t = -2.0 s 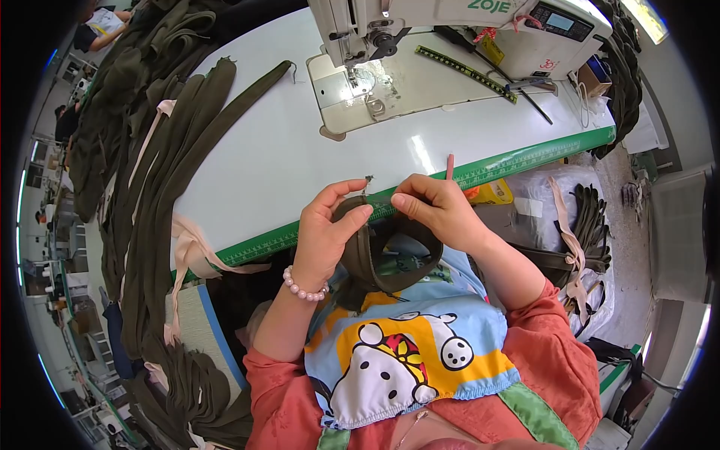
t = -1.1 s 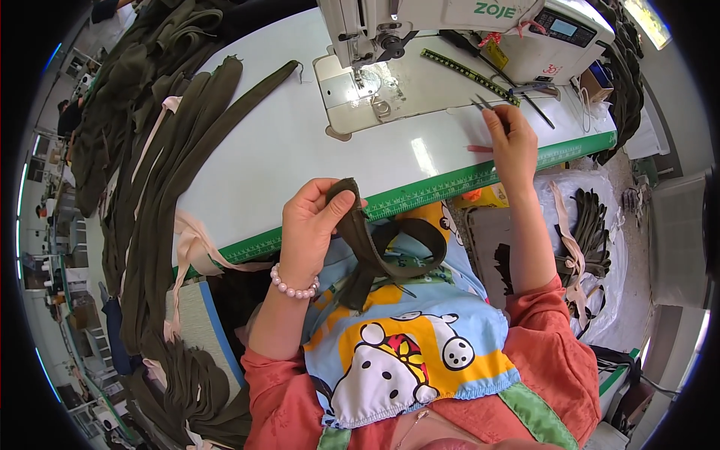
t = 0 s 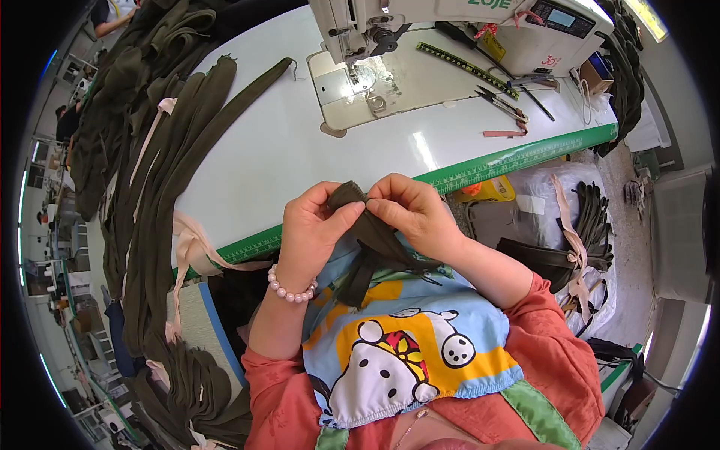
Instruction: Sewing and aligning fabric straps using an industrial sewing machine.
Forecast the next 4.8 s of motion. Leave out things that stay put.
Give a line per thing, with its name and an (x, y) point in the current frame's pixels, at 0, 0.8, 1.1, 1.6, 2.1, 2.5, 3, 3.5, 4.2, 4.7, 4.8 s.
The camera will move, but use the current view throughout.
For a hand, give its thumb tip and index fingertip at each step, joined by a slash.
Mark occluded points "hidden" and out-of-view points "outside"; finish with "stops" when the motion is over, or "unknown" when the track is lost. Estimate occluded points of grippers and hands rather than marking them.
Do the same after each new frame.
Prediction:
olive green fabric strap: (380, 241) (378, 244) (371, 240) (387, 188) (381, 177) (380, 174) (375, 171) stops
left hand: (358, 205)/(356, 194) (360, 203)/(357, 197) (346, 177)/(342, 175) (348, 98)/(345, 100) (356, 99)/(350, 94) (359, 132)/(354, 108) (358, 126)/(351, 98) (359, 123)/(352, 95) (357, 123)/(353, 95) (345, 104)/(350, 89) (343, 105)/(349, 89)
right hand: (371, 206)/(371, 207) (373, 203)/(375, 196) (368, 212)/(375, 179) (362, 124)/(359, 101) (379, 122)/(362, 103) (378, 125)/(361, 103) (375, 109)/(363, 92) (375, 109)/(363, 89) (375, 107)/(362, 88) (387, 121)/(366, 105) (386, 121)/(365, 106)

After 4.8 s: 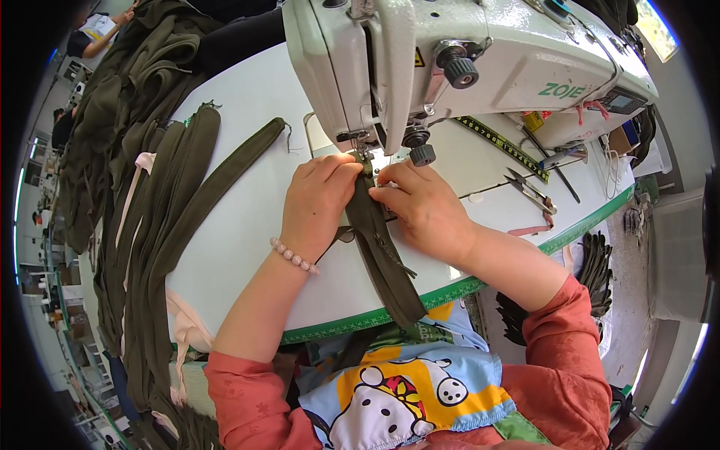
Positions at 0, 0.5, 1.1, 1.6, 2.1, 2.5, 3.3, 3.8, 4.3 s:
left hand: (348, 184)/(356, 167) (356, 200)/(359, 175) (369, 211)/(360, 172) (364, 204)/(361, 169) (367, 209)/(361, 172) (368, 210)/(361, 174) (366, 207)/(362, 176) (361, 199)/(359, 172) (356, 192)/(360, 171)

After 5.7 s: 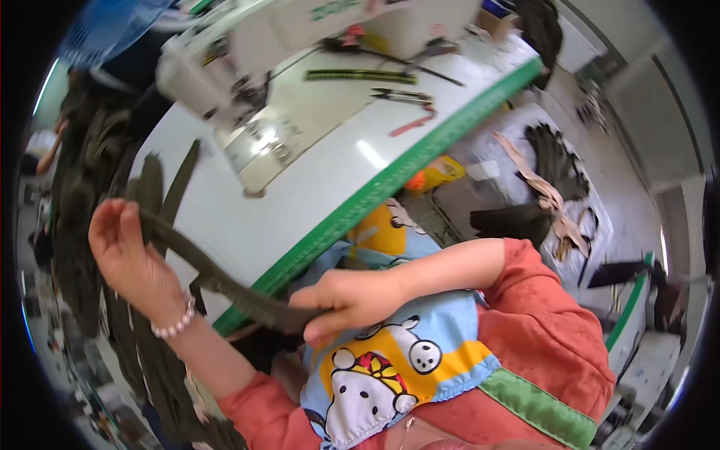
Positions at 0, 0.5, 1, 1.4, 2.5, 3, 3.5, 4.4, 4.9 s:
olive green fabric strap: (231, 288) (485, 195) (508, 219) (526, 213) (521, 227) hidden hidden hidden hidden
olive green fabric strap: (174, 197) (174, 197) (174, 197) (174, 197) (174, 197) (174, 197) (149, 310) (67, 266) (200, 270)
left hand: (128, 209)/(108, 199) (409, 312)/(410, 267) (397, 277)/(397, 272) (476, 248)/(478, 247) (458, 285)/(461, 275) (376, 275)/(369, 251) (159, 319)/(152, 317) unknown
right hand: (305, 337)/(302, 329) (561, 176)/(539, 128) (567, 174)/(571, 169) (569, 182)/(570, 181) (542, 203)/(551, 198) (441, 205)/(438, 188) (383, 246)/(370, 247) (300, 287)/(265, 284) (246, 331)/(264, 307)

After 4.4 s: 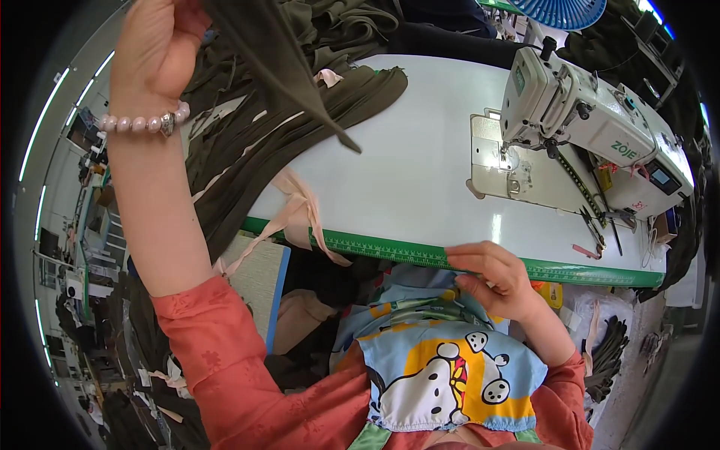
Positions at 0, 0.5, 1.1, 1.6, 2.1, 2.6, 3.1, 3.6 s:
olive green fabric strap: (264, 51) (440, 201) (422, 198) (420, 194) (441, 266) (443, 264) (429, 261) (426, 261)
left hand: outside (438, 107)/(418, 79) (370, 72)/(371, 72) (392, 61)/(393, 66) (474, 241)/(463, 212) (477, 244)/(477, 228) (468, 224)/(468, 216) (466, 218)/(468, 216)
right hand: (463, 281)/(456, 257) (429, 276)/(452, 273) (459, 313)/(467, 314) (458, 306)/(470, 300) (482, 233)/(472, 228) (505, 224)/(498, 220) (580, 238)/(588, 229) (591, 243)/(596, 239)

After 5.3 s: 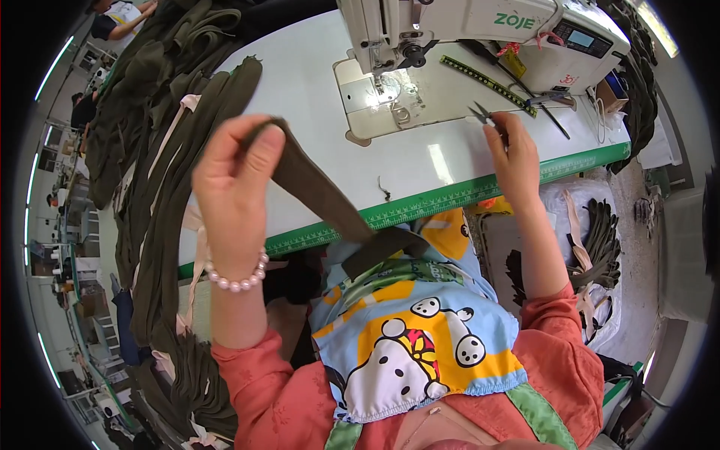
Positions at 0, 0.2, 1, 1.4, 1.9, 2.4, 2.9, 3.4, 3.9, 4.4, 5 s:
olive green fabric strap: (332, 205) (278, 163) (264, 208) (266, 236) (263, 213) (246, 212) (234, 218) (297, 264) (390, 197) (395, 185) (399, 180)
thread snips with pink ribbon: (488, 119) (493, 119) (509, 119) stops
left hand: (271, 129)/(270, 117) (122, 44)/(150, 22) unknown
right hand: (487, 132)/(491, 121) (462, 140)/(468, 112) (455, 266)/(450, 261) (468, 269)/(464, 269) (463, 258)/(460, 258) (451, 274)/(452, 266) (418, 253)/(419, 233) (339, 267)/(336, 226) (394, 276)/(391, 265) (404, 259)/(403, 249) (409, 250)/(420, 248)

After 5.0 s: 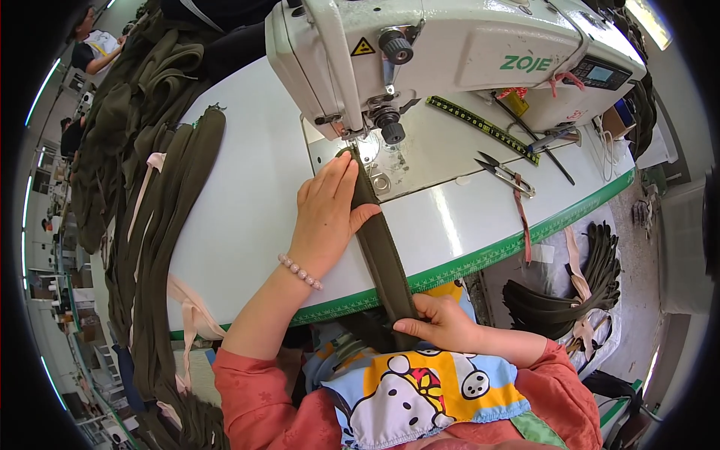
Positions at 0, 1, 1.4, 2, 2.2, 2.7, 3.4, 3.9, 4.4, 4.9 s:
olive green fabric strap: (381, 253) (377, 262) (380, 265) (378, 261) (378, 261) (377, 259) (378, 256) (380, 257) (382, 260) (370, 274)
left hand: (374, 208)/(355, 162) (369, 215)/(356, 173) (370, 217)/(357, 178) (373, 215)/(359, 178) (373, 218)/(359, 179) (372, 219)/(358, 180) (373, 219)/(360, 180) (372, 218)/(360, 182) (373, 218)/(361, 178) (344, 269)/(323, 248)
right hand: (395, 326)/(407, 318) (465, 192)/(465, 179) (466, 182)/(465, 167) (430, 173)/(436, 165) (414, 172)/(416, 163) (381, 163)/(376, 156) (373, 166)/(371, 161) (378, 176)/(365, 166) (413, 149)/(409, 138) (419, 124)/(415, 118)

